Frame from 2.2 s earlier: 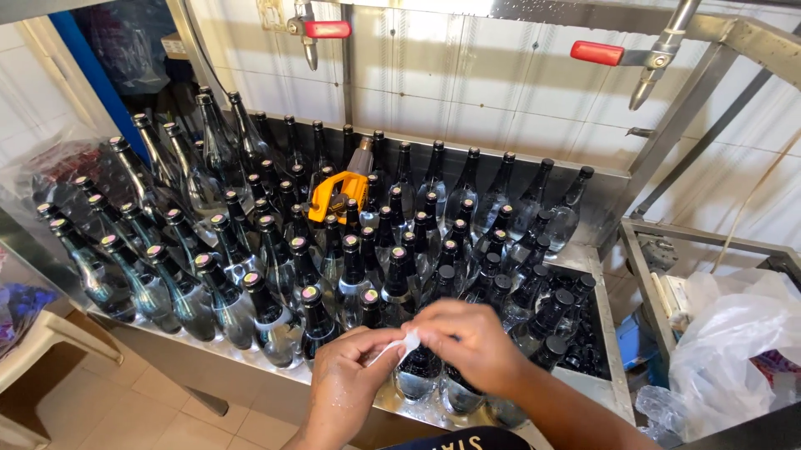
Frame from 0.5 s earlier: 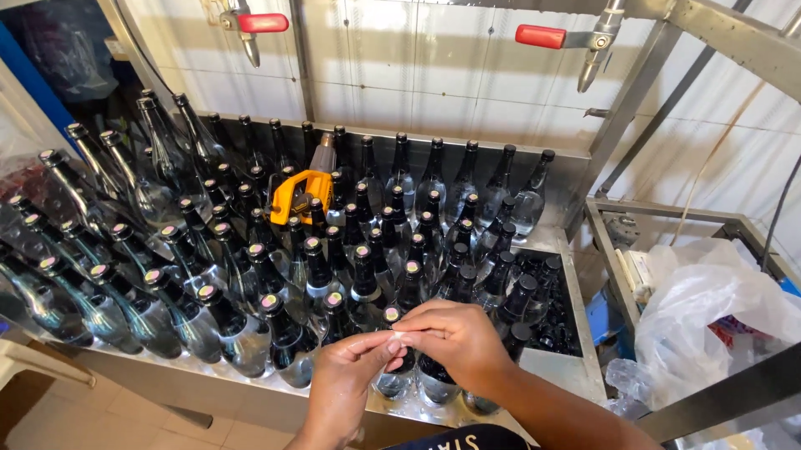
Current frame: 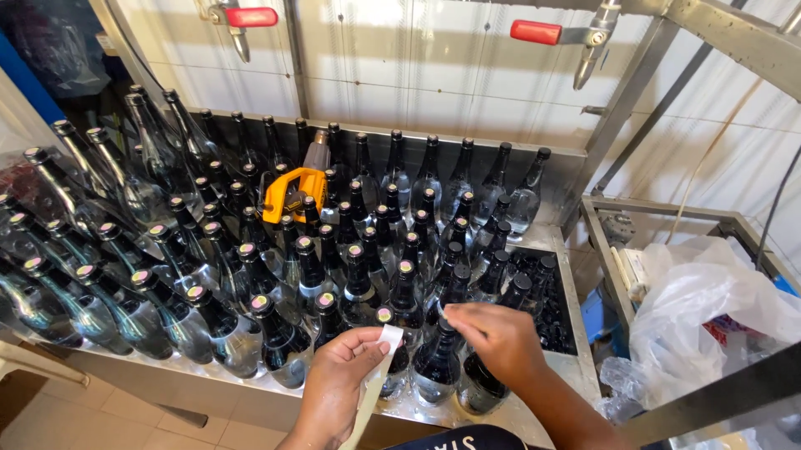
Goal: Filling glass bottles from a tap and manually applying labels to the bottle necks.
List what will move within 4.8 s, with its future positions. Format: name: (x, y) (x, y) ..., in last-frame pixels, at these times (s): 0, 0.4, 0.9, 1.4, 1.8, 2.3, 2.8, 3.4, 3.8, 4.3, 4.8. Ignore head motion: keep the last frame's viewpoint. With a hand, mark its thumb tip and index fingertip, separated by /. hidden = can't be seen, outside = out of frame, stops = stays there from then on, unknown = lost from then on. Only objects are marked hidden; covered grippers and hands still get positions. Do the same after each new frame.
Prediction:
white sticker backing strip: (383, 356) (399, 350) (398, 350) (412, 357) (408, 354) (408, 352) (413, 336) (415, 359) (421, 358) (411, 358) (418, 358)
round pink and yellow sticker: hidden hidden hidden (421, 340) (466, 269) (459, 267) (461, 269) stops
left hand: (386, 345)/(389, 334) (389, 339)/(395, 330) (394, 348)/(398, 322) (406, 358)/(422, 341) (398, 362)/(404, 328) (400, 365)/(397, 319) (412, 374)/(407, 307) (424, 357)/(428, 351) (418, 358)/(420, 346) (414, 358)/(420, 350) (423, 354)/(430, 345)
right hand: (453, 321)/(448, 310) (446, 342)/(442, 322) (441, 349)/(441, 312) (425, 344)/(417, 335) (473, 273)/(464, 265) (469, 292)/(453, 265) (457, 295)/(451, 271) (434, 351)/(428, 351) (485, 239)/(481, 239) (466, 257)/(446, 243) (476, 254)/(454, 240)

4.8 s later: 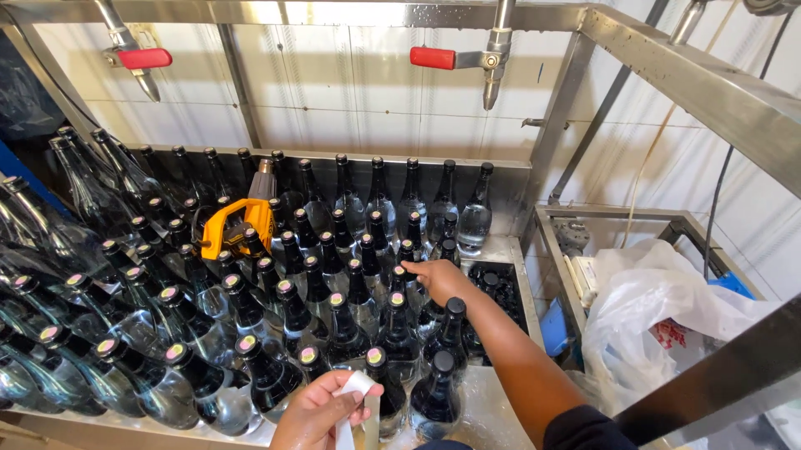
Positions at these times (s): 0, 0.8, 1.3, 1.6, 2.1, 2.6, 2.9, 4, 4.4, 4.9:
white sticker backing strip: (355, 397) (386, 396) (388, 409) (393, 394) (394, 408) (407, 395) (406, 404) (402, 391) (412, 378) (395, 381)
round pink and yellow sticker: hidden (390, 387) (393, 405) (412, 376) (440, 364) stops
round pink and yellow sticker: hidden hidden hidden hidden hidden hidden (408, 391) (453, 304) stops
left hand: (359, 393)/(369, 381) (391, 422)/(399, 401) (391, 417)/(392, 411) (393, 413)/(396, 400) (394, 396)/(401, 381) (405, 406)/(410, 370) (402, 412)/(412, 394) (403, 409)/(400, 354) (409, 417)/(410, 352) (407, 411)/(418, 407)
right hand: (423, 275)/(401, 262) (390, 396)/(380, 382) (390, 405)/(381, 399) (425, 378)/(414, 375) (438, 387)/(434, 364) (428, 389)/(433, 350) (415, 391)/(401, 381) (448, 321)/(449, 308) (436, 358)/(435, 333) (418, 392)/(405, 393)

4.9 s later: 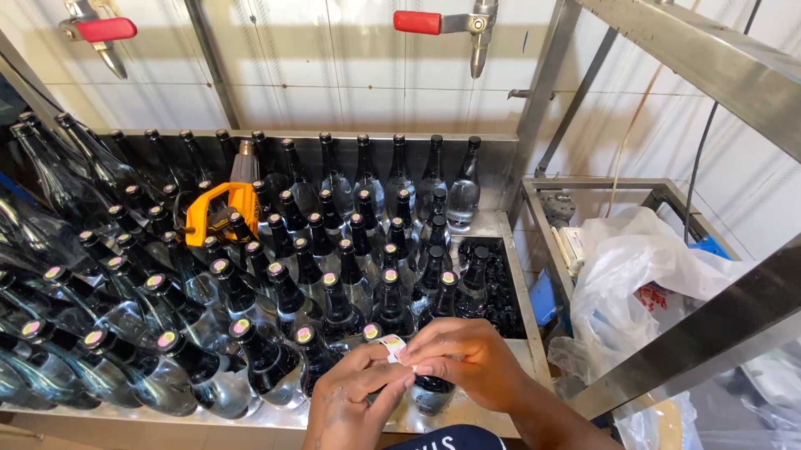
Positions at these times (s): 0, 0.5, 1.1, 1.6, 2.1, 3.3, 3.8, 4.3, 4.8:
white sticker backing strip: (394, 350) (412, 379) (415, 362) (414, 348) (414, 360) (396, 357) (362, 383) (248, 424) (267, 381)
left hand: (407, 378)/(418, 374) (408, 394)/(416, 377) (409, 380)/(417, 347) (410, 376)/(414, 342) (406, 380)/(414, 344) (389, 401)/(396, 324) (360, 439)/(369, 358) (259, 426)/(276, 411) (271, 410)/(278, 369)
right hand: (418, 358)/(405, 360) (449, 251)/(448, 240) (433, 278)/(426, 253) (434, 334)/(425, 318) (435, 330)/(421, 336) (488, 263)/(486, 249) (344, 403)/(347, 363) outside/(229, 417) (405, 243)/(402, 241)

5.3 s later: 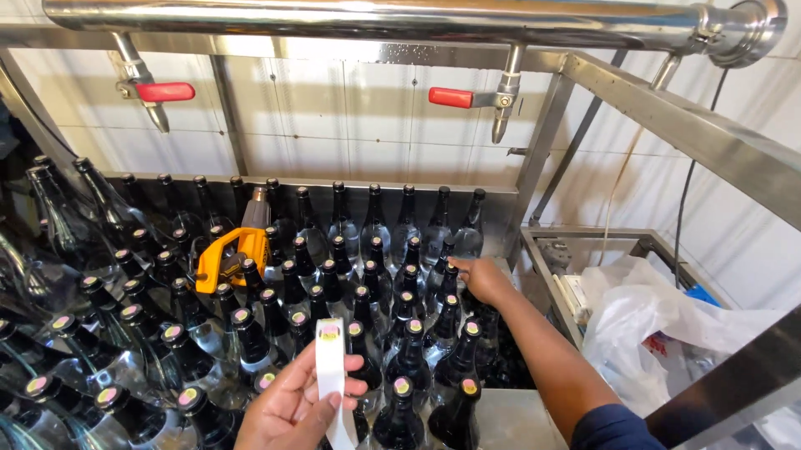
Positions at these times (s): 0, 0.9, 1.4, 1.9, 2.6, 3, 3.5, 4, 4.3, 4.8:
white sticker backing strip: (330, 369) (338, 359) (352, 351) (364, 340) (371, 349) (327, 349) (336, 348) (360, 321) (366, 344) (359, 340)
left hand: (338, 395)/(328, 341) (342, 361)/(337, 329) (366, 375)/(368, 339) (368, 370)/(382, 335) (377, 366)/(368, 331) (336, 365)/(313, 324) (346, 372)/(317, 323) (365, 365)/(355, 322) (393, 367)/(371, 324) (354, 357)/(352, 337)
right hand: (463, 277)/(447, 262) (462, 279)/(446, 263) (375, 385)/(367, 348) (420, 293)/(410, 298) (429, 263)/(422, 265) (473, 261)/(442, 236) (473, 262)/(441, 240) (401, 295)/(389, 262) (384, 339)/(375, 320) (390, 250)/(379, 254)

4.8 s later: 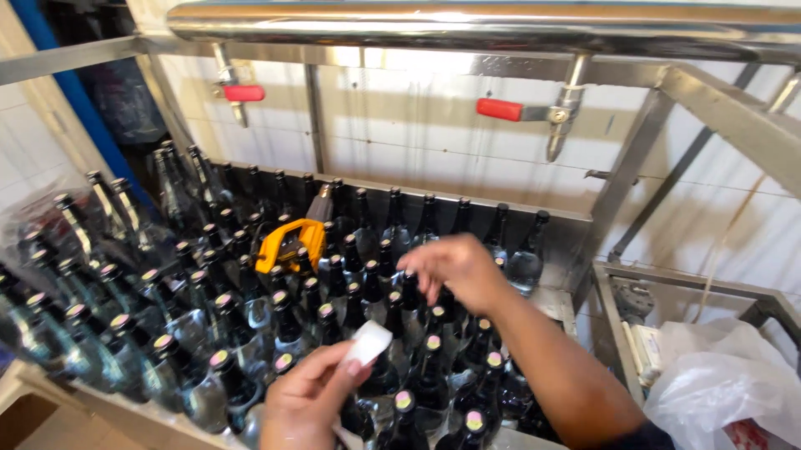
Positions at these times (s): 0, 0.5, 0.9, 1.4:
white sticker backing strip: (367, 347) (305, 342) (314, 340) (341, 333)
left hand: (356, 363)/(361, 343) (307, 351)/(306, 323) (311, 354)/(309, 328) (343, 352)/(341, 332)
right hand: (416, 262)/(406, 264) (514, 215)/(502, 198) (523, 225)/(501, 204) (371, 319)/(357, 286)

